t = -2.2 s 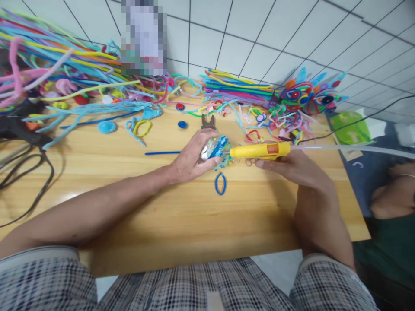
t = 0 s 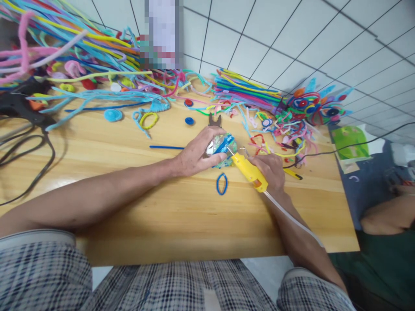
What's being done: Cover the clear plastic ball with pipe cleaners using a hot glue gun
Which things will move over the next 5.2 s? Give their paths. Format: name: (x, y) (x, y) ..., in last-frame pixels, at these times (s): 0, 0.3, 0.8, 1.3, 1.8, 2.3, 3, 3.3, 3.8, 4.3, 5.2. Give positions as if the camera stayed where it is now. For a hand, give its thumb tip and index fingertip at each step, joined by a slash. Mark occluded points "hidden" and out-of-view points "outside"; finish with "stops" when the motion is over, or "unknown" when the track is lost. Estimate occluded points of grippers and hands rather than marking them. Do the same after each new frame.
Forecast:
yellow hot glue gun: (251, 172) (250, 174) (249, 173) (249, 172) (249, 171) (252, 174) (248, 174) (248, 173) (249, 172) (261, 171) (259, 173)
right hand: (253, 177)/(249, 157) (253, 178)/(245, 159) (250, 180)/(247, 157) (252, 180)/(245, 157) (251, 178)/(246, 156) (252, 175)/(250, 157) (249, 180)/(245, 159) (252, 181)/(246, 158) (251, 179)/(246, 158) (250, 168)/(250, 160) (250, 173)/(248, 169)

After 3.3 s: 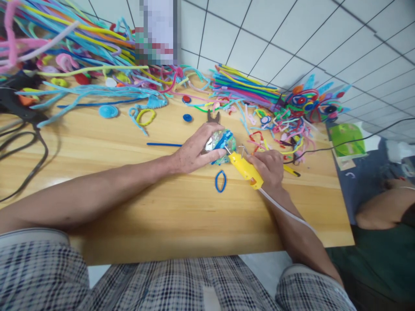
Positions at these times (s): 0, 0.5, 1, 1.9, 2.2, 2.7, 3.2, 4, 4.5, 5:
yellow hot glue gun: (247, 170) (247, 169) (259, 168) stops
right hand: (250, 178)/(245, 155) (250, 176)/(245, 155) (249, 165)/(248, 157) (248, 170)/(246, 166) (248, 171)/(247, 169) (246, 171)/(249, 169) stops

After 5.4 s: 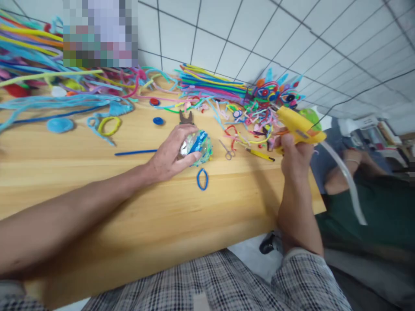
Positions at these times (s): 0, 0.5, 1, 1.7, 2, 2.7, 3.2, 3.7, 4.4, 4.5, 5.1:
yellow hot glue gun: (300, 126) (299, 140) (298, 146) stops
small metal scissors: (228, 151) (228, 151) (228, 151) (225, 152) (231, 152) (213, 155) (212, 155) (212, 158) stops

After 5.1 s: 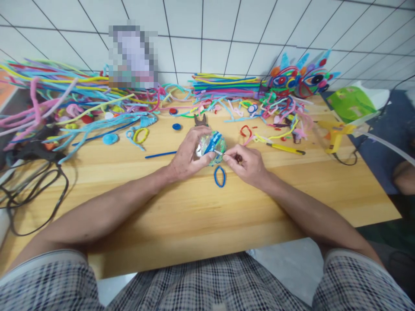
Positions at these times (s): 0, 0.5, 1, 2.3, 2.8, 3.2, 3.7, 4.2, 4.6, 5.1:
clear plastic ball partly covered with pipe cleaners: (211, 147) (211, 147) (211, 147) (211, 148) (213, 149) (217, 147) (221, 147) (222, 147) (220, 146) (212, 149)
small metal scissors: (225, 155) (225, 155) (225, 156) (272, 117) hidden hidden hidden hidden hidden hidden
light blue pipe cleaner: hidden hidden hidden hidden hidden hidden (112, 122) (114, 122) outside (243, 122)
left hand: (214, 155)/(213, 134) (214, 155)/(213, 134) (214, 155)/(212, 134) (213, 153)/(213, 135) (218, 155)/(216, 136) (220, 155)/(219, 138) (225, 155)/(226, 135) (225, 155)/(226, 135) (224, 156)/(223, 137) (215, 157)/(216, 137)
right hand: (224, 156)/(226, 161) (224, 156)/(225, 161) (224, 157)/(225, 161) (271, 117)/(274, 120) unknown

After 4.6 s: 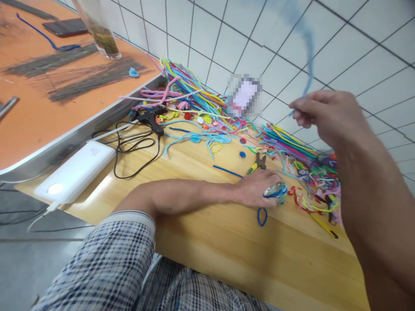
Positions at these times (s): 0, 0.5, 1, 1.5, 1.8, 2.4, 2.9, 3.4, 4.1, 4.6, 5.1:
light blue pipe cleaner: (309, 48) (326, 195) (329, 201) (327, 201) (326, 201) (325, 203) (326, 205) (321, 206) (335, 204) (333, 202) (342, 206)
right hand: (289, 107)/(292, 112) (296, 191)/(294, 192) (285, 197)/(285, 196) (282, 196)/(284, 197) (280, 194)/(285, 196) (280, 195)/(284, 197) (279, 194)/(285, 198) (278, 194)/(283, 196) (279, 196)/(282, 197) (276, 196)/(280, 198) (275, 196)/(280, 198)

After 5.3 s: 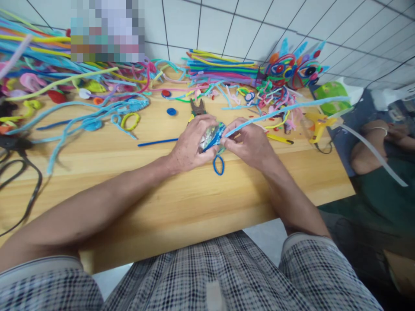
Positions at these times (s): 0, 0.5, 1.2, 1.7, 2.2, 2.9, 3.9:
light blue pipe cleaner: (280, 110) (281, 109) (257, 115) (248, 116) (239, 116) (240, 114) (237, 117)
left hand: (220, 149)/(220, 126) (220, 148)/(220, 127) (217, 144)/(218, 125) (218, 143)/(218, 125) (218, 145)/(218, 125) (218, 145)/(218, 124) (216, 141)/(213, 120)
right hand: (216, 142)/(222, 139) (220, 142)/(222, 141) (217, 139)/(225, 131) (218, 136)/(223, 125) (219, 136)/(220, 122) (221, 133)/(220, 124) (234, 130)/(231, 128)

